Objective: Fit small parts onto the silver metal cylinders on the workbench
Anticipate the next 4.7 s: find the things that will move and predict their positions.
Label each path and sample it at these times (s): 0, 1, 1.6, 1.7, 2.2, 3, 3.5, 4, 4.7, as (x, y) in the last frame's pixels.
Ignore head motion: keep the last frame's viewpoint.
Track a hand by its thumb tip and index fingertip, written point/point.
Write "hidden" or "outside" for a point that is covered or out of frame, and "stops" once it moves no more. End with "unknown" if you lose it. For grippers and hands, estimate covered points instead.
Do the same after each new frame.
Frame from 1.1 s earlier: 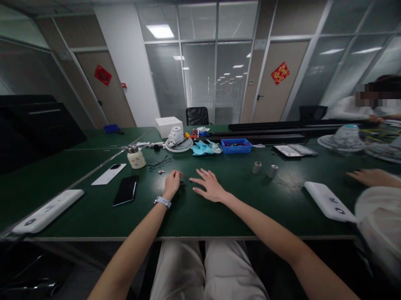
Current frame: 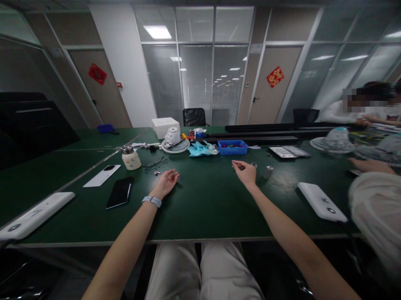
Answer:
silver metal cylinder: (254, 166) (254, 166) (254, 166) (254, 166) (254, 166) (254, 166) (254, 166) (252, 166) (199, 181)
left hand: (171, 172)/(173, 170) (172, 173)/(173, 171) (172, 173)/(174, 171) (172, 173)/(174, 170) (172, 173)/(174, 171) (173, 173)/(174, 172) (173, 173)/(174, 172) (176, 173)/(176, 172) (196, 178)/(197, 177)
right hand: (235, 163)/(233, 161) (245, 171)/(246, 171) (247, 174)/(249, 174) (246, 175)/(248, 175) (268, 164)/(268, 161) (270, 167)/(270, 165) (245, 166)/(252, 158) (248, 166)/(250, 156) (195, 188)/(194, 170)

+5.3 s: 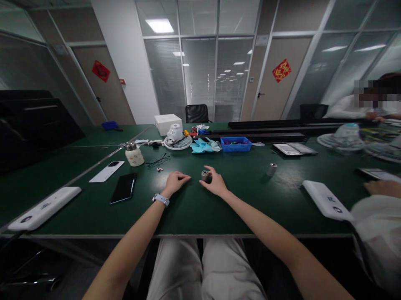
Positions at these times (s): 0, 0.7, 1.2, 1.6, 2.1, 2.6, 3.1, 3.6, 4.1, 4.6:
silver metal cylinder: (206, 176) (214, 172) (222, 170) (257, 161) (258, 166) stops
small dark metal part: (190, 178) (187, 177) (187, 177) (187, 177) (187, 177) (186, 174) (215, 162) (265, 153) (260, 159) (261, 160)
left hand: (189, 179)/(188, 177) (173, 171)/(178, 169) (174, 171)/(178, 169) (175, 171)/(179, 170) stops
right hand: (201, 182)/(205, 166) (216, 167)/(210, 169) (224, 164)/(221, 162) (249, 163)/(250, 156) (243, 163)/(249, 154) (188, 173)/(190, 171) (218, 164)/(216, 162) (265, 153)/(267, 153) (261, 159)/(260, 159) (263, 160)/(261, 160)

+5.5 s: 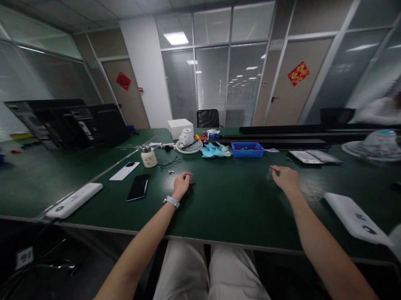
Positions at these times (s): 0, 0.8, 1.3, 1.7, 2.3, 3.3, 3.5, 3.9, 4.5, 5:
silver metal cylinder: hidden (287, 177) (290, 177) (217, 175) (215, 179) (213, 178) (212, 178) (218, 176) (229, 177) (226, 178)
small dark metal part: (271, 167) hidden hidden hidden hidden hidden (200, 178) stops
left hand: (188, 176)/(192, 175) (190, 176)/(195, 176) (195, 176)/(199, 175) (209, 169)/(207, 163) (212, 174)/(212, 173) unknown
right hand: (272, 170)/(270, 167) (279, 177)/(291, 173) (283, 173)/(290, 172) (213, 179)/(214, 172) (210, 181)/(210, 176) (208, 183)/(212, 175) (208, 183)/(211, 175) (214, 179)/(216, 174) (228, 172)/(224, 172) (225, 175)/(223, 172)

